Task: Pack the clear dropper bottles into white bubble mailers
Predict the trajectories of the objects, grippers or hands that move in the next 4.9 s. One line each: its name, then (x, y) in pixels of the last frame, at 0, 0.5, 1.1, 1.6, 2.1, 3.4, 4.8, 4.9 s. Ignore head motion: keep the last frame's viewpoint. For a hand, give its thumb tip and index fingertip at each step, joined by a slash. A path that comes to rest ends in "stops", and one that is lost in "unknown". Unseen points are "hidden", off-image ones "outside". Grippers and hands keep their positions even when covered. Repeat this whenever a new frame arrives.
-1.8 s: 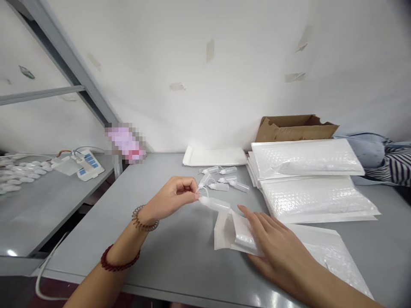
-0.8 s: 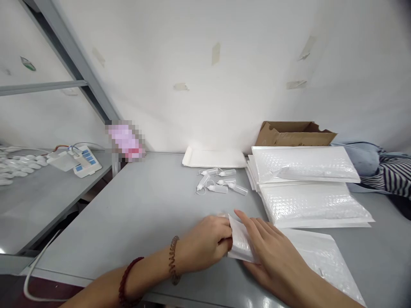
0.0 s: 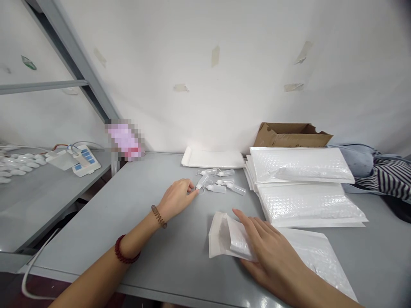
white bubble mailer: (292, 257) (292, 256) (289, 253) (290, 255) (290, 254) (221, 247) (261, 248) (261, 247)
clear dropper bottle: (202, 181) (197, 180) (223, 228) hidden hidden hidden hidden hidden
left hand: (198, 189)/(194, 192) (190, 187)/(185, 193) (224, 231)/(221, 237) (227, 237)/(231, 252) (232, 241)/(237, 255) (182, 217)/(171, 220) (203, 203)/(197, 210) (201, 206)/(194, 214)
right hand: (250, 249)/(233, 211) (250, 250)/(234, 210) (248, 248)/(233, 210) (246, 248)/(232, 211) (247, 249)/(233, 211) (234, 287)/(224, 246) (222, 269)/(213, 235) (220, 275)/(212, 235)

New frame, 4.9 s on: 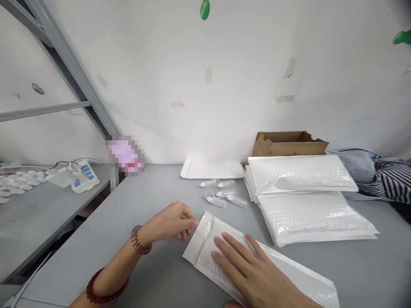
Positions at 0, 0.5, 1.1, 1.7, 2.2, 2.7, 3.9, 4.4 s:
white bubble mailer: (266, 268) (273, 271) (272, 269) (270, 270) (271, 274) (271, 274) (271, 270) (270, 270)
left hand: (201, 223)/(194, 231) (214, 241)/(211, 245) (199, 267)/(218, 250) (196, 281)/(208, 259) (189, 287)/(206, 265) (187, 287)/(209, 266) (210, 234)/(206, 254) (209, 241)/(209, 260)
right hand: (223, 304)/(213, 255) (221, 304)/(213, 258) (221, 275)/(213, 241) outside/(211, 231) outside/(211, 231) outside/(211, 232) outside/(210, 229) outside/(209, 226)

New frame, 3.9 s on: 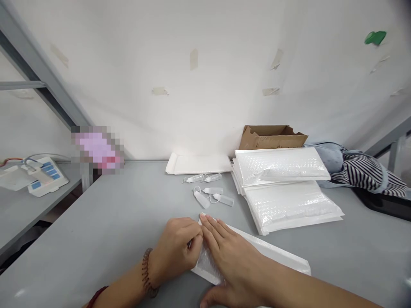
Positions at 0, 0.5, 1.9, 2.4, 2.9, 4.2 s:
white bubble mailer: (256, 259) (255, 260) (258, 279) (298, 199) (297, 201) (302, 201)
left hand: (196, 229)/(192, 251) (195, 237)/(195, 256) (202, 244)/(213, 255) (270, 203)/(260, 213) (257, 193)/(258, 203) (178, 168)/(171, 163)
right hand: outside/(196, 224) outside/(195, 221) (247, 306)/(212, 222) (393, 139)/(356, 147) (292, 180)/(303, 188) (267, 186)/(273, 198)

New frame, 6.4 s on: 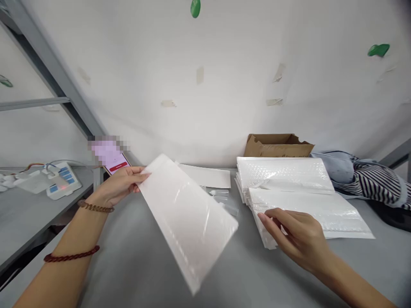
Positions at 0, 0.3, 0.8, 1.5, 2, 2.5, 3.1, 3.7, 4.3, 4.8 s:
white bubble mailer: (187, 218) (203, 261) (267, 284) (265, 270) (261, 268) (259, 265) (262, 263) (261, 261) (264, 264) (267, 267)
white bubble mailer: (207, 177) (207, 177) (207, 177) (207, 177) (207, 177) (207, 177) (193, 181) stops
clear dropper bottle: (207, 207) (207, 207) (207, 207) (207, 210) (206, 241) hidden hidden hidden hidden hidden
clear dropper bottle: (199, 187) (199, 187) (199, 187) (199, 187) (199, 187) (199, 187) (197, 197) (202, 238) hidden hidden
left hand: (154, 176)/(151, 178) (173, 221)/(166, 219) (212, 275)/(196, 288) (200, 213)/(207, 208) (206, 244)/(212, 245) (195, 205)/(201, 202) (193, 199)/(196, 196) (203, 240)/(204, 242) (205, 237)/(211, 249) (216, 254)/(215, 266)
right hand: (264, 216)/(266, 226) (244, 272)/(238, 224) (232, 293)/(223, 249) (249, 280)/(229, 238) (244, 278)/(224, 239) (238, 272)/(222, 233) (238, 277)/(220, 233) (238, 276)/(221, 232) (236, 274)/(220, 232) (239, 283)/(220, 236)

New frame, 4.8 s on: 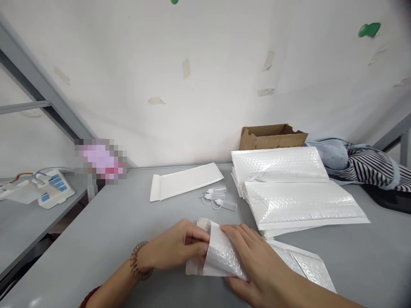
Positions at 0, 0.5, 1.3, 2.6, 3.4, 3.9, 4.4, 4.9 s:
white bubble mailer: (263, 261) (266, 265) (266, 258) (267, 267) (248, 256) (253, 256) stops
clear dropper bottle: (226, 204) (228, 205) (205, 236) hidden hidden hidden hidden hidden
left hand: (212, 251)/(212, 263) (225, 213)/(227, 203) (206, 245)/(197, 248) unknown
right hand: (237, 277)/(217, 232) (238, 280)/(219, 234) (234, 270)/(219, 231) outside/(218, 242) outside/(204, 266) outside/(204, 265) outside/(199, 263) outside/(196, 259)

